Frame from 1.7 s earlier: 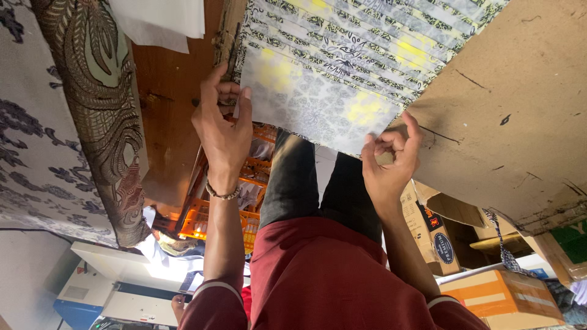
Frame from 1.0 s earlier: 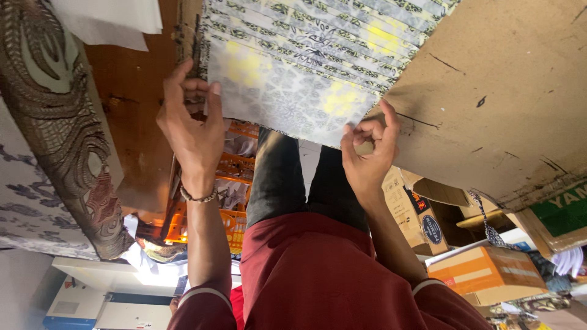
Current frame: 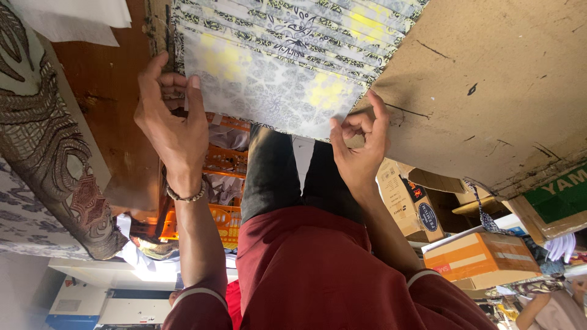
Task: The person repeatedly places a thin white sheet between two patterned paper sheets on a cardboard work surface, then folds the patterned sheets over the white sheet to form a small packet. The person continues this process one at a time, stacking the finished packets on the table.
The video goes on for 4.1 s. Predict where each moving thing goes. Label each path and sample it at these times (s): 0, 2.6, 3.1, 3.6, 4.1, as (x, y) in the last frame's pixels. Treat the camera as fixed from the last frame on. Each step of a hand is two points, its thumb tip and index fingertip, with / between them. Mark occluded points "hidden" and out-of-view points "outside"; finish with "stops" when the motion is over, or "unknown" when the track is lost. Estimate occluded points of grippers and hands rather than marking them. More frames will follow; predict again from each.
thin white sheet: (271, 85) (284, 90) stops
yellow and green patterned sheet: hidden outside outside (520, 107) (417, 15)
left hand: (195, 80)/(168, 59) (476, 34)/outside outside outside outside
right hand: (332, 123)/(370, 91) outside outside outside (518, 37)/(531, 21)

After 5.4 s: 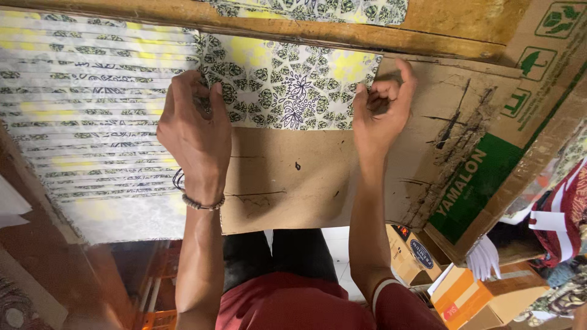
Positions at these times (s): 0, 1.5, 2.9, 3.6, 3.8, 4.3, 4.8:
thin white sheet: hidden outside (220, 135) (295, 94) (292, 88) stops
left hand: (215, 84)/(199, 75) outside (187, 161)/(173, 118) (217, 84)/(193, 52) (216, 75)/(191, 46) (212, 76)/(193, 51) (217, 71)/(194, 46)
right hand: (361, 84)/(398, 58) (395, 103)/(392, 100) (273, 201)/(276, 195) (362, 99)/(374, 90) (355, 88)/(373, 78) (362, 101)/(394, 79) (362, 99)/(394, 77)

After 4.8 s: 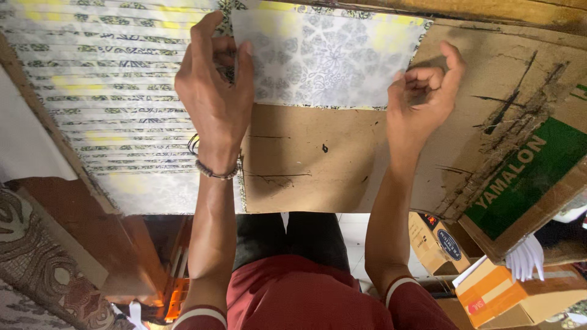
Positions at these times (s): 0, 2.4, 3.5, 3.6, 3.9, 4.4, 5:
thin white sheet: (326, 60) (325, 20) (325, 20) (325, 20) (325, 20) hidden hidden
yellow and green patterned sheet: hidden outside (323, 85) (321, 80) (322, 74) (321, 72) (315, 59)
right hand: (400, 76)/(440, 49) outside (389, 87)/(402, 84) (390, 80)/(404, 81) (398, 72)/(408, 75) (402, 67)/(427, 52) (413, 65)/(438, 53)

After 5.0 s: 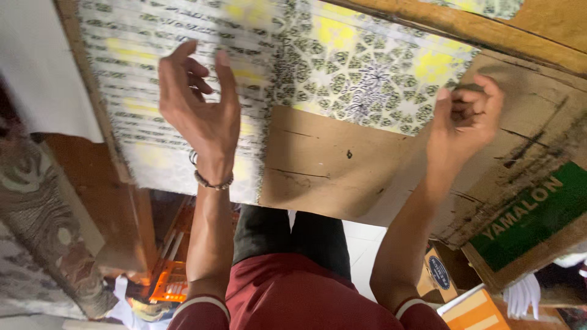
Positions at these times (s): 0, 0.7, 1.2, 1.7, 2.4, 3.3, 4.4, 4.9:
thin white sheet: hidden (40, 61) (5, 104) (228, 124) (362, 91) (366, 82) stops
left hand: (216, 54)/(192, 44) outside/(10, 65) outside/(10, 127) (244, 159)/(224, 138) (280, 75)/(282, 56) (289, 65)/(288, 49) (288, 64)/(284, 63) (289, 63)/(287, 60)
right hand: (444, 91)/(471, 83) (473, 105)/(486, 91) (481, 107)/(491, 98) (306, 180)/(312, 129) (421, 108)/(469, 89) (419, 96)/(465, 81) (425, 97)/(466, 85) (410, 121)/(457, 103)

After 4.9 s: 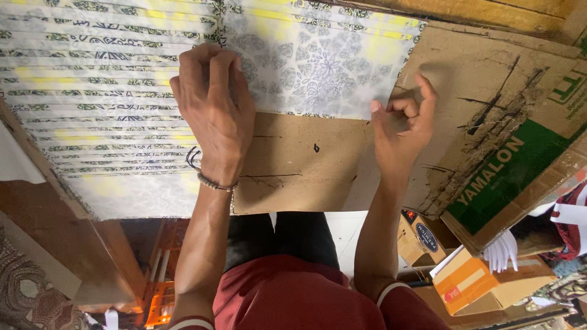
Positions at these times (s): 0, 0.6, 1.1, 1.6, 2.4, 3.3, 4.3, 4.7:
yellow and green patterned sheet: hidden hidden hidden outside (340, 176) (318, 81) stops
left hand: (235, 62)/(232, 58) (283, 95)/(273, 71) (300, 100)/(286, 78) (320, 8)/outside (291, 179)/(292, 154) (234, 69)/(217, 45) (237, 68)/(212, 43) (222, 78)/(198, 60)
right hand: (373, 102)/(415, 76) (377, 23)/outside unknown

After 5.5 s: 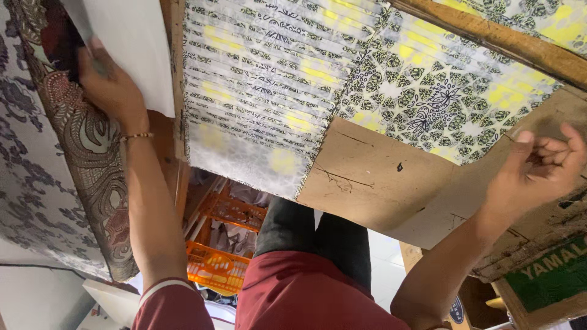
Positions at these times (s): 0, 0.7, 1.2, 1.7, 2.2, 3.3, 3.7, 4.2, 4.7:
thin white sheet: (128, 50) (174, 99) (335, 134) (417, 109) (417, 106) (422, 108) stops
left hand: (97, 44)/(107, 49) (192, 164)/(188, 162) (313, 111)/(280, 65) (344, 87)/(337, 59) (345, 84)/(339, 62) (353, 87)/(345, 66) (355, 87)/(345, 65) (356, 90)/(344, 69) (388, 114)/(390, 92)
right hand: (522, 144)/(551, 132) (319, 198)/(336, 124) (380, 185)/(387, 157) (463, 140)/(479, 139) (471, 139)/(517, 127) (480, 140)/(524, 127) (481, 140)/(526, 127) (484, 140)/(529, 129) (462, 141)/(495, 129)

